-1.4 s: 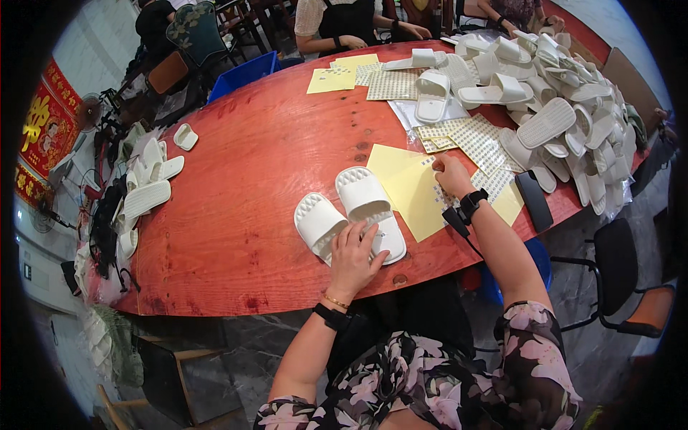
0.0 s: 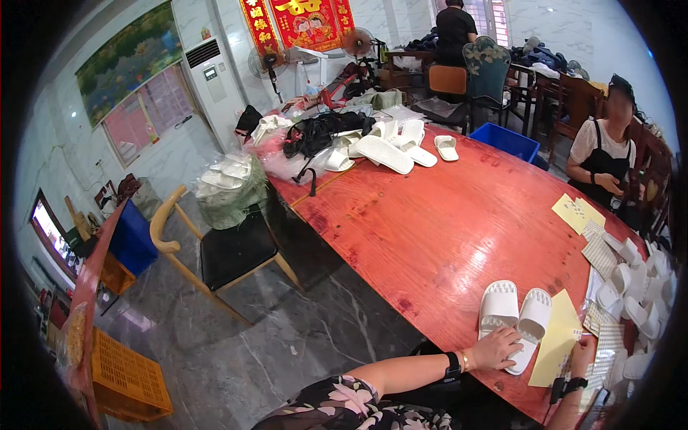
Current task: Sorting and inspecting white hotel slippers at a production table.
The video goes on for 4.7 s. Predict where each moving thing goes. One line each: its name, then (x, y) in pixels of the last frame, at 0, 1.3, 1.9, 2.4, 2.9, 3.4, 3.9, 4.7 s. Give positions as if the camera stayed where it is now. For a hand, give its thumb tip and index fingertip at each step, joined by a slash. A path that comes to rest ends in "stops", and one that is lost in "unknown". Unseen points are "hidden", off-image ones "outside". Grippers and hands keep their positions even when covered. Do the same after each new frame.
white slipper: (498, 315) (498, 315) (498, 315) (497, 312) (493, 314) (519, 309) (497, 301) (451, 249)
white slipper: (529, 329) (529, 329) (529, 329) (529, 329) (525, 329) (500, 288) (464, 272) (463, 277)
right hand: (579, 346)/(580, 344) (523, 345)/(526, 343) (524, 345)/(527, 345) (521, 359)/(529, 356) (519, 361)/(529, 352) (536, 366)/(539, 361) (522, 371)/(521, 366) outside

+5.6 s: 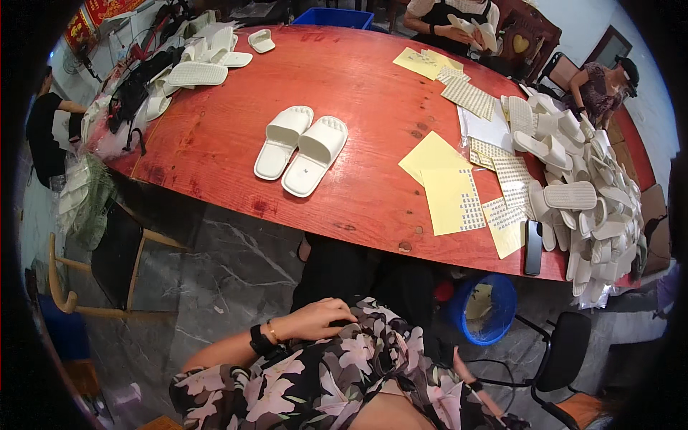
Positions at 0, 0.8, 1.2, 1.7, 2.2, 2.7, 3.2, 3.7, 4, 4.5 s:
white slipper: (282, 144) (282, 144) (283, 143) (281, 145) (288, 135) (278, 131) (285, 127) (287, 126) (276, 133) (278, 121)
white slipper: (315, 157) (315, 157) (321, 159) (324, 158) (315, 159) (306, 158) (314, 153) (316, 150) (306, 157) (310, 143)
left hand: (339, 331)/(355, 322) (294, 199)/(289, 185) (302, 153)/(297, 150) (305, 147)/(303, 142) (297, 150)/(290, 148) (292, 150)/(284, 145) (299, 146)/(289, 147) (297, 148)/(288, 150) (293, 150)/(285, 146) (285, 136)/(287, 127)
right hand: (457, 333)/(438, 344) (460, 273)/(454, 283) (491, 257)/(493, 266) (449, 287)/(451, 289) outside (561, 342)/(558, 345) (469, 178)/(461, 186) (438, 198)/(432, 205) (437, 199)/(431, 206) (442, 205)/(438, 210)

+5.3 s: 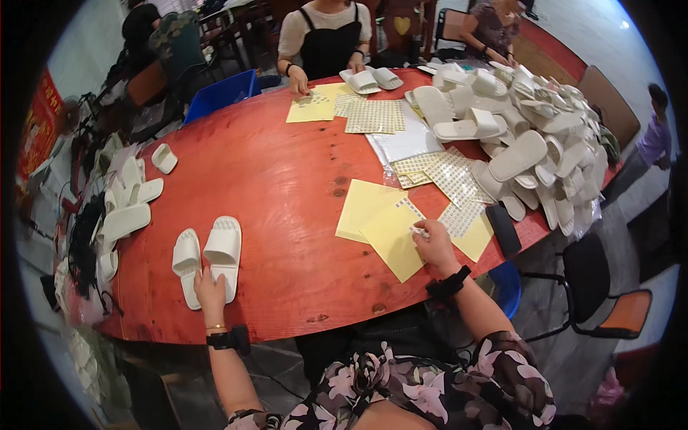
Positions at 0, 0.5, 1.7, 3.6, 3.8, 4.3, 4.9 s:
yellow sheet with many stickers: (400, 238) (381, 244) (371, 243) (378, 230) (379, 231) (372, 228) (372, 228)
yellow sheet with few stickers: (365, 210) (365, 210) (332, 253) (312, 244) (316, 246) (309, 250) (309, 250)
left hand: (221, 276)/(210, 266) (332, 268)/(316, 244) (339, 277)/(330, 251) (313, 266)/(304, 244) (309, 266)/(297, 245) (297, 283)/(282, 265) (298, 295)/(277, 287)
right hand: (416, 235)/(419, 227) (399, 240)/(386, 221) (381, 240)/(367, 222) (388, 255)/(385, 230) (389, 254)/(384, 230) (389, 249)/(384, 226) (403, 233)/(397, 218)

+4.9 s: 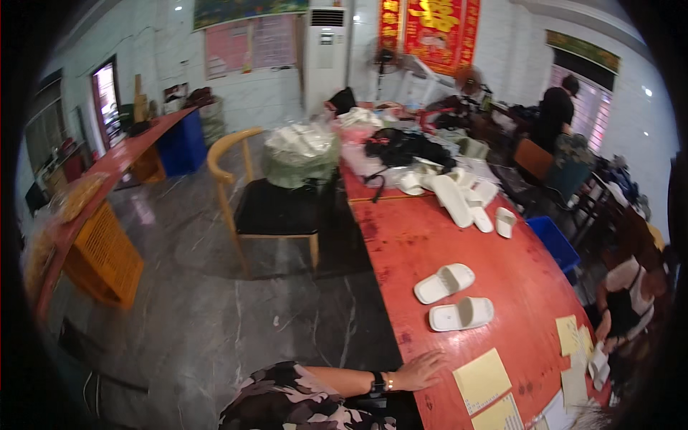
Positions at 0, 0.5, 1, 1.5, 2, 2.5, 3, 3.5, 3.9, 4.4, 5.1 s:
left hand: (441, 377)/(447, 359) (441, 309)/(451, 271) (457, 277)/(447, 281) (431, 377)/(443, 355) (426, 376)/(440, 354) (435, 314)/(444, 294) (439, 316)/(446, 295) (443, 328)/(446, 302) (449, 313)/(447, 289) unknown

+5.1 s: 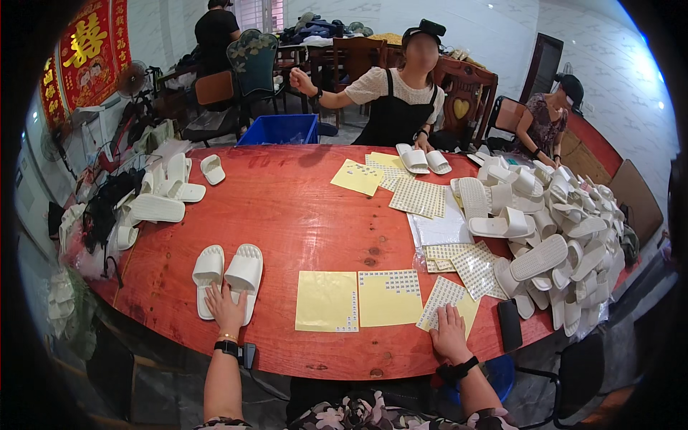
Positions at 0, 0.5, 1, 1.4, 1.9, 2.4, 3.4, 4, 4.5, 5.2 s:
right hand: (431, 332)/(441, 309) (432, 332)/(441, 309) (432, 332)/(442, 309) (433, 332)/(442, 309) (439, 332)/(447, 308) (443, 326)/(450, 304) (439, 323)/(445, 304) (439, 323)/(445, 303) (439, 324)/(446, 304) (454, 336)/(465, 313)

